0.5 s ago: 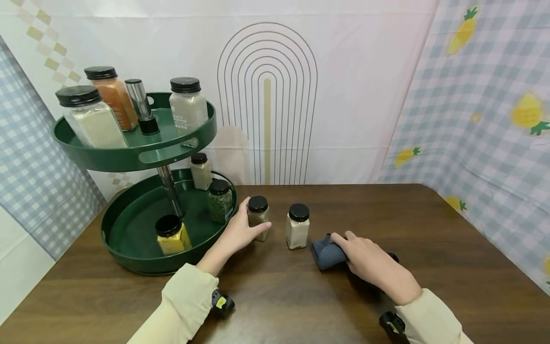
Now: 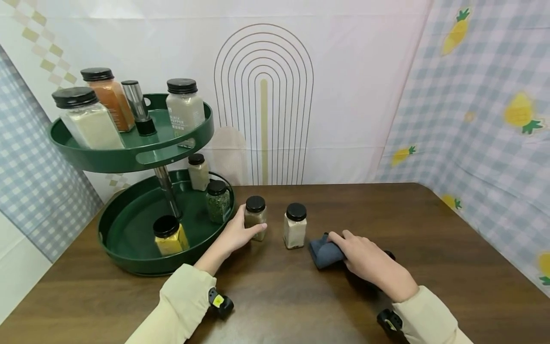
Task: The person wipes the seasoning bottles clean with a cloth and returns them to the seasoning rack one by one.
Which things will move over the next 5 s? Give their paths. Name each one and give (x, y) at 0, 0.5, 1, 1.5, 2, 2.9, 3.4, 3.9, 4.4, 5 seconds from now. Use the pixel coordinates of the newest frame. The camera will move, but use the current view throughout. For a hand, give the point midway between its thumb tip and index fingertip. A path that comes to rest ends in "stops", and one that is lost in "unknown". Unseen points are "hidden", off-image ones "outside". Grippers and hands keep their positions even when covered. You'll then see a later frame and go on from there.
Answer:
tan spice jar with black lid: (255, 218) (256, 218) (263, 224) (273, 248) (289, 264) (289, 268) (292, 267) (290, 275) (295, 269) (290, 263)
dark blue-gray cloth: (329, 253) (328, 253) (328, 252) (331, 246) (323, 239) (316, 252) (336, 243) (302, 255) (319, 249) (330, 237)
left hand: (260, 212) (263, 213) (268, 218) (283, 242) (301, 263) (298, 276) (300, 278) (301, 272) (304, 277) (299, 273)
right hand: (339, 250) (337, 251) (336, 250) (340, 241) (325, 228) (315, 247) (335, 237) (303, 254) (319, 244) (331, 231)

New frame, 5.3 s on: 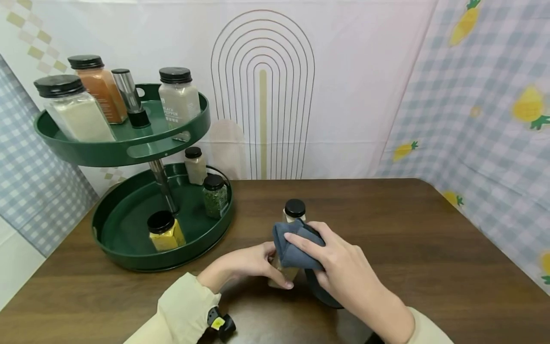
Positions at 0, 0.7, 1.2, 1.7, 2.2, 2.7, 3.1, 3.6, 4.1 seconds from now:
tan spice jar with black lid: (284, 270) (284, 262) (285, 261) (284, 261) (286, 258) (285, 260) (282, 268) (283, 264) (287, 259)
dark blue-gray cloth: (302, 250) (318, 249) (319, 240) (315, 248) (323, 247) (314, 237) (292, 243) (305, 250) (331, 254)
right hand: (307, 247) (323, 242) (322, 235) (316, 243) (329, 241) (314, 226) (296, 240) (307, 241) (330, 243)

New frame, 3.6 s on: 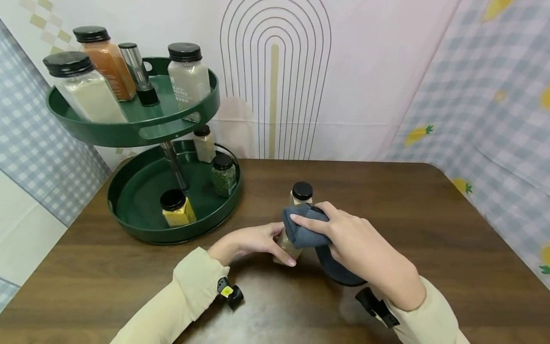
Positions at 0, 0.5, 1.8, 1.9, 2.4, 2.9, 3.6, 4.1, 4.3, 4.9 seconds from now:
dark blue-gray cloth: (312, 235) (337, 240) (320, 239) (319, 239) (342, 242) (301, 224) (320, 229) (316, 218) (302, 226) (316, 234)
right hand: (314, 227) (337, 229) (321, 227) (322, 229) (340, 229) (307, 225) (327, 226) (321, 215) (309, 220) (319, 220)

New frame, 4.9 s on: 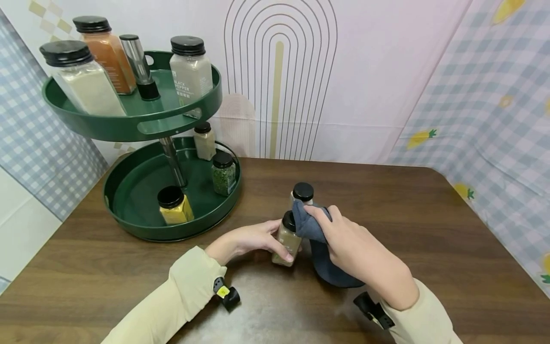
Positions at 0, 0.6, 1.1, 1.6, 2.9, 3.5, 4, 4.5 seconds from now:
tan spice jar with black lid: (287, 239) (289, 238) (290, 244) (295, 250) (285, 251) (288, 240) stops
dark blue-gray cloth: (316, 236) (326, 246) (315, 223) (305, 232) (304, 233) (318, 240) (329, 215) (321, 230)
right hand: (320, 222) (328, 232) (321, 219) (312, 229) (311, 231) (327, 241) (336, 216) (325, 223)

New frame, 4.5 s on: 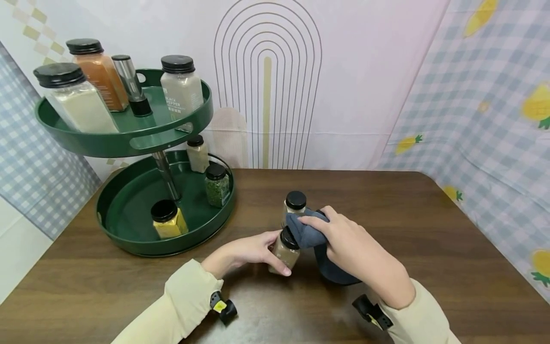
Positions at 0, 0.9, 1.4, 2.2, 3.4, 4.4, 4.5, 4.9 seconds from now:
tan spice jar with black lid: (285, 250) (283, 251) (283, 247) (281, 240) (276, 216) (273, 218) (273, 216) (273, 213)
dark blue-gray cloth: (314, 236) (305, 233) (311, 236) (325, 230) (330, 245) (307, 233) (309, 235) (330, 238)
left hand: (297, 257) (297, 251) (296, 247) (294, 237) (279, 211) (283, 215) (282, 212) (279, 207)
right hand: (317, 229) (313, 226) (317, 230) (328, 219) (330, 234) (310, 225) (311, 226) (328, 230)

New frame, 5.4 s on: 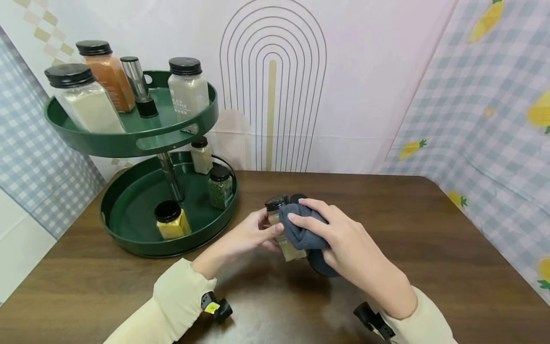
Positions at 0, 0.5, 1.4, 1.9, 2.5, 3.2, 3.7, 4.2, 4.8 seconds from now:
tan spice jar with black lid: (284, 232) (279, 218) (277, 220) (281, 220) (287, 232) (283, 219) (285, 220) (285, 228) (280, 216)
dark blue-gray cloth: (305, 233) (312, 248) (302, 231) (317, 239) (312, 236) (327, 250) (342, 228) (311, 229) (311, 254)
left hand: (287, 220) (283, 210) (290, 217) (284, 210) (288, 218) (282, 205) (286, 207) (288, 212) (280, 205)
right hand: (310, 228) (313, 246) (308, 224) (324, 240) (320, 220) (325, 234) (341, 220) (317, 220) (317, 251)

